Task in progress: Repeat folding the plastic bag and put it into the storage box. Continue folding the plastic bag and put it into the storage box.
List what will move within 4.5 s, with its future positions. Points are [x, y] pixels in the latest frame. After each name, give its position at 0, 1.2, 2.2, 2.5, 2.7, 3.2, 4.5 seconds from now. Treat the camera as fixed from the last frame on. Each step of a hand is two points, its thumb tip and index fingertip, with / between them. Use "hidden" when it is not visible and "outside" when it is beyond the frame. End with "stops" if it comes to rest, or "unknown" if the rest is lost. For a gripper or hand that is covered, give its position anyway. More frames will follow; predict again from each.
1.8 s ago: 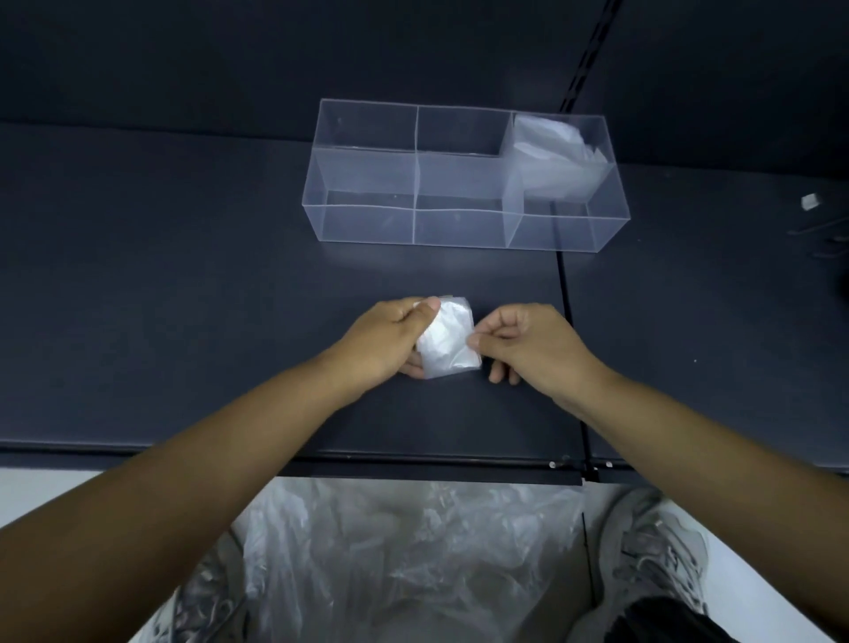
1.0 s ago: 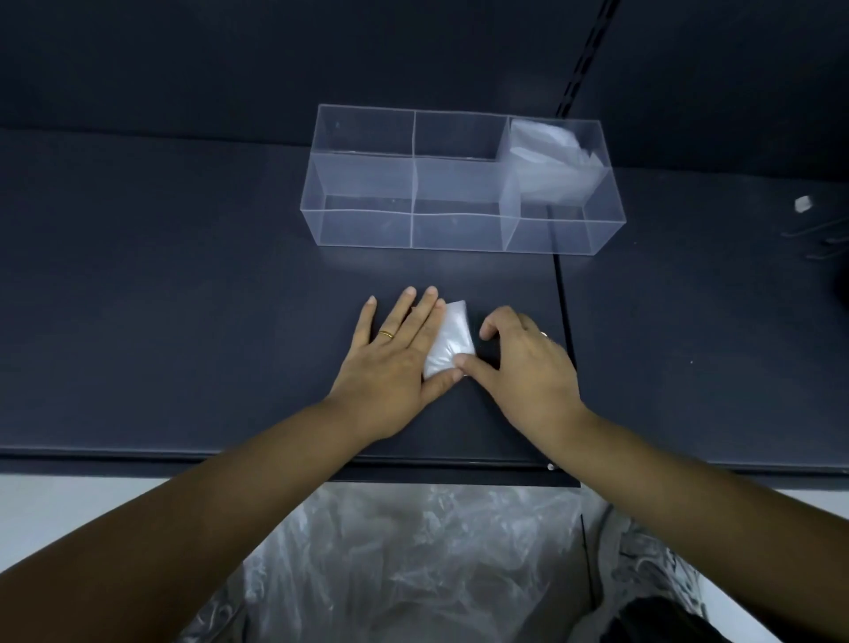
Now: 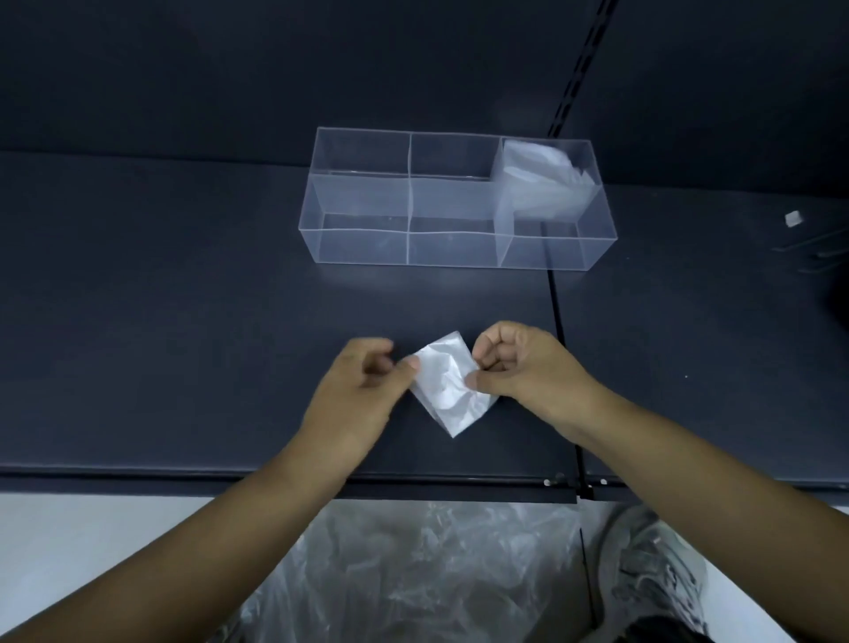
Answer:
translucent plastic bag: [450, 383] [486, 307] [545, 159] [543, 160] [538, 162] hidden hidden
left hand: [413, 355]/[399, 349] [453, 310]/[460, 331] [457, 289]/[434, 208] [458, 291]/[437, 214] [449, 313]/[431, 247] [388, 429]/[370, 367] [382, 380]/[401, 394]
right hand: [463, 386]/[473, 363] [512, 292]/[521, 301] [514, 179]/[515, 183] [513, 159]/[511, 188] [520, 197]/[521, 183] outside/[438, 551] [614, 317]/[618, 314]

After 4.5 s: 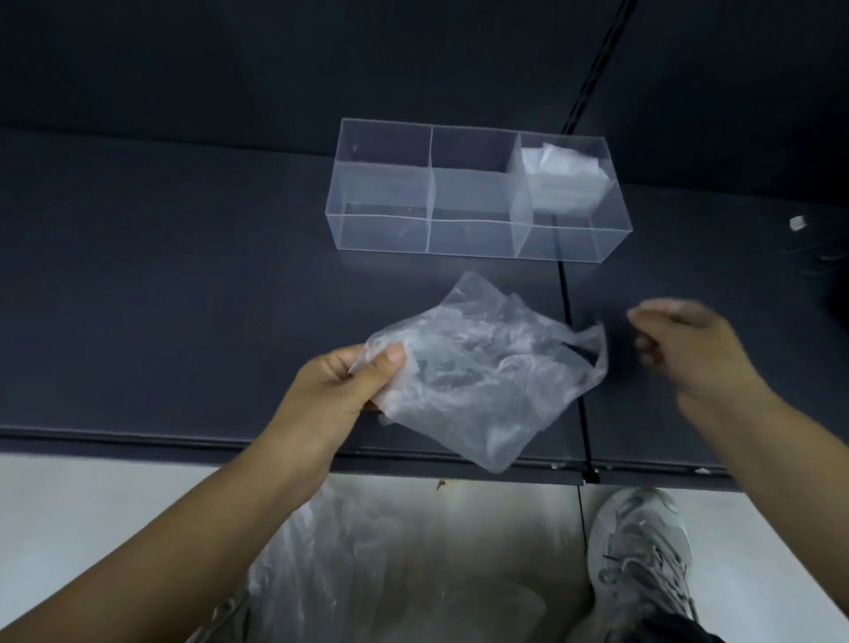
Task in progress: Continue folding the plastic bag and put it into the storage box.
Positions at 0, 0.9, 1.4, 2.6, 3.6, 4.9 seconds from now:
translucent plastic bag: [480, 371] [488, 428] [411, 398] [410, 371] [417, 349] [419, 344]
left hand: [404, 349]/[418, 369] [384, 389]/[371, 401] [371, 253]/[370, 278] [331, 261]/[328, 296] [355, 461]/[320, 392] [355, 462]/[321, 387]
right hand: [624, 306]/[628, 303] [555, 297]/[553, 341] [526, 355]/[527, 364] [616, 289]/[602, 302] [621, 409]/[593, 372] [610, 389]/[637, 372]

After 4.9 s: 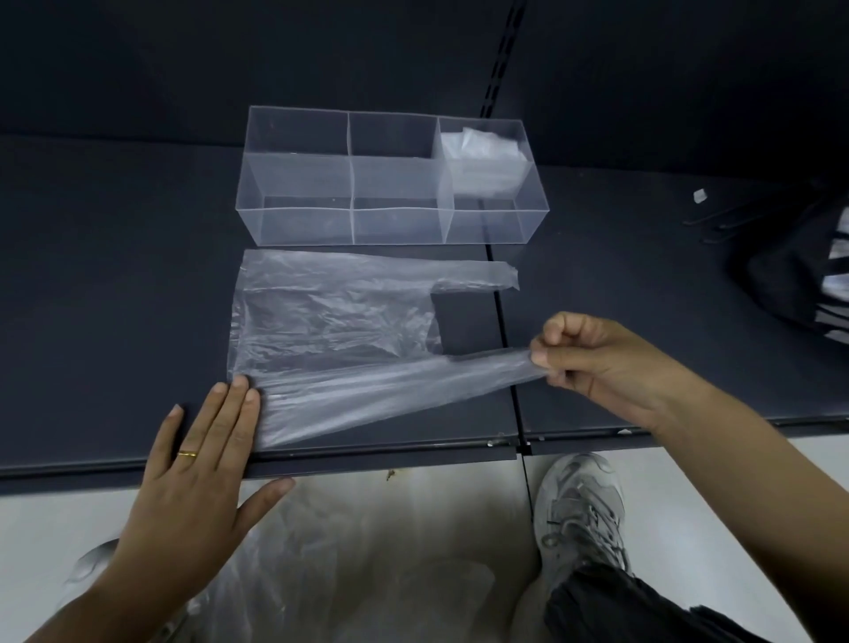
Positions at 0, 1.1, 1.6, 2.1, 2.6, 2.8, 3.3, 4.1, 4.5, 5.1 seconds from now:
translucent plastic bag: [345, 338] [372, 362] [371, 340] [360, 368] [338, 360] [340, 341] [358, 325] [359, 320] [359, 326] [359, 327]
left hand: [289, 465]/[249, 392] [319, 353]/[299, 284] [347, 477]/[325, 399] [251, 469]/[295, 432] [220, 386]/[241, 381] [210, 321]/[224, 327] [300, 342]/[291, 300] [317, 376]/[321, 344] [301, 367]/[319, 355] [263, 359]/[268, 325]
right hand: [531, 365]/[554, 346] [401, 307]/[422, 258] [317, 411]/[321, 348] [476, 402]/[496, 342] [471, 385]/[471, 391] [495, 318]/[506, 337] [493, 286]/[507, 290] [411, 348]/[416, 335] [414, 339]/[421, 340] [418, 311]/[430, 320]

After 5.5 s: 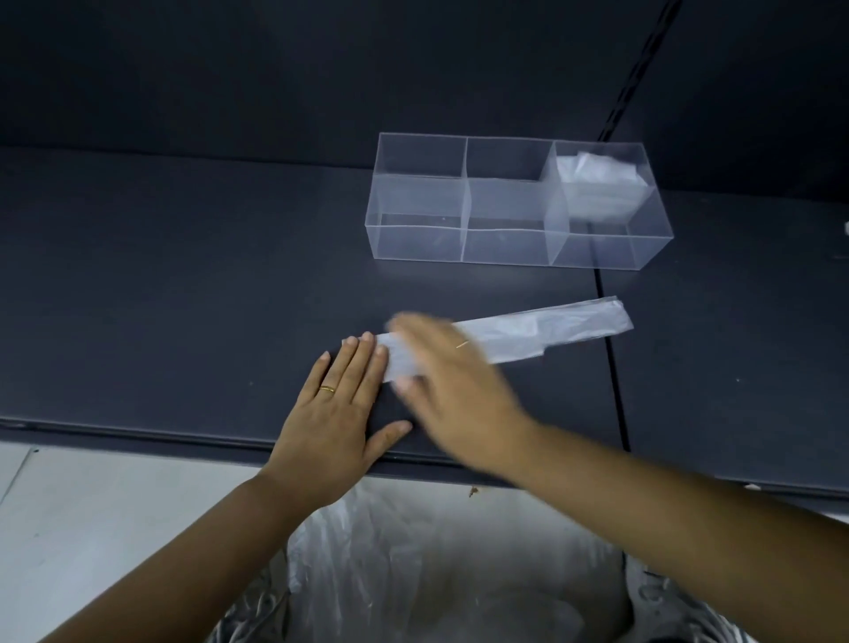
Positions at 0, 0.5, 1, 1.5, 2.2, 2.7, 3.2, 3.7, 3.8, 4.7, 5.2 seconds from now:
translucent plastic bag: [488, 338] [465, 344] [469, 342] [493, 383] [468, 384] [442, 389] [437, 383] [444, 369] [446, 367] [455, 382] [449, 398]
left hand: [403, 412]/[377, 354] [406, 415]/[375, 349] [404, 416]/[374, 352] [421, 369]/[402, 324] [497, 359]/[515, 356] [408, 333]/[413, 341] [503, 469]/[480, 398] [446, 380]/[461, 371] [444, 367]/[457, 375] [454, 417]/[436, 360] [472, 433]/[425, 384]
right hand: [403, 374]/[397, 324] [495, 380]/[510, 308] [583, 318]/[585, 316] [614, 414]/[600, 389] [522, 443]/[490, 362] [491, 414]/[499, 404] [492, 414]/[500, 402] [474, 411]/[460, 357] [457, 402]/[455, 362] [446, 405]/[472, 362] [452, 404]/[473, 399]

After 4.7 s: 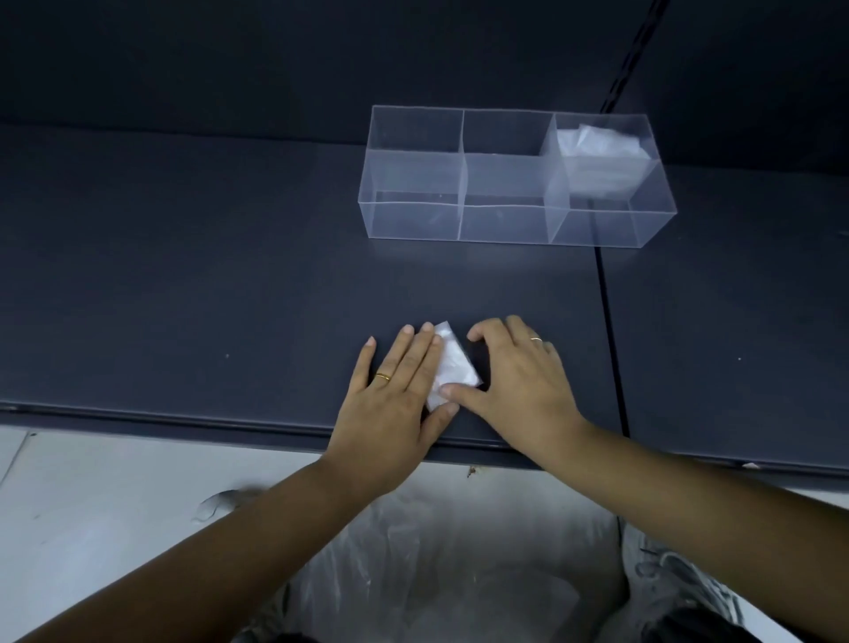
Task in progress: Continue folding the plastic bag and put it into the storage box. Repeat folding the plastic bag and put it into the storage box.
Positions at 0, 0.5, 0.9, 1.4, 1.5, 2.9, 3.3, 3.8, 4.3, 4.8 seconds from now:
translucent plastic bag: [452, 363] [446, 379] [454, 374] [506, 144] [509, 128] [508, 171] stops
translucent plastic bag: hidden hidden hidden hidden hidden outside outside [446, 462] [496, 329] [454, 277]
left hand: [450, 397]/[432, 340] [468, 413]/[421, 365] [472, 371]/[429, 281] [427, 190]/[435, 176] [433, 214]/[431, 181] [420, 391]/[405, 332] [422, 391]/[407, 333] [354, 309]/[434, 345] [396, 291]/[414, 305] [307, 257]/[332, 282]
right hand: [442, 385]/[469, 342] [449, 385]/[470, 379] [467, 368]/[473, 342] [530, 130]/[540, 138] [533, 110]/[539, 117] [494, 578]/[495, 575] outside/[446, 599] [473, 396]/[493, 415] [585, 271]/[542, 289] [700, 214]/[631, 246]

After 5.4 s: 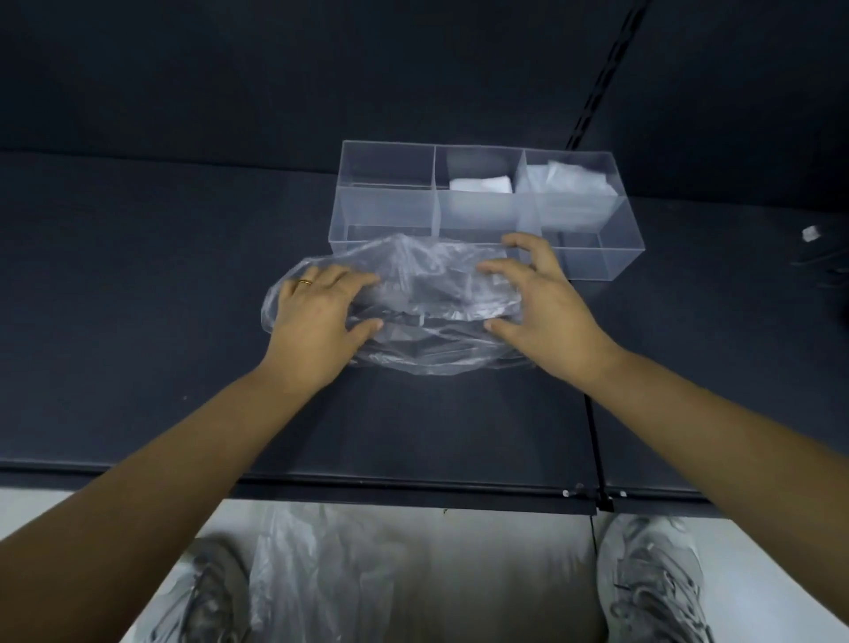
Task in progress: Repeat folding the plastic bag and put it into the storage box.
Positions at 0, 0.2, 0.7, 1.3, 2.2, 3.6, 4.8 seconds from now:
translucent plastic bag: [418, 305] [435, 326] [433, 422] [449, 413] [464, 394] [408, 418] [392, 378]
left hand: [374, 320]/[373, 281] [374, 306]/[379, 315] [390, 257]/[400, 254] [316, 309]/[319, 331] [361, 287]/[369, 296] [281, 433]/[289, 459] [295, 437]/[306, 454]
right hand: [486, 324]/[478, 268] [509, 321]/[493, 280] [516, 273]/[532, 331] [602, 316]/[609, 327] [668, 303]/[639, 344] [529, 437]/[506, 437] [593, 408]/[601, 394]

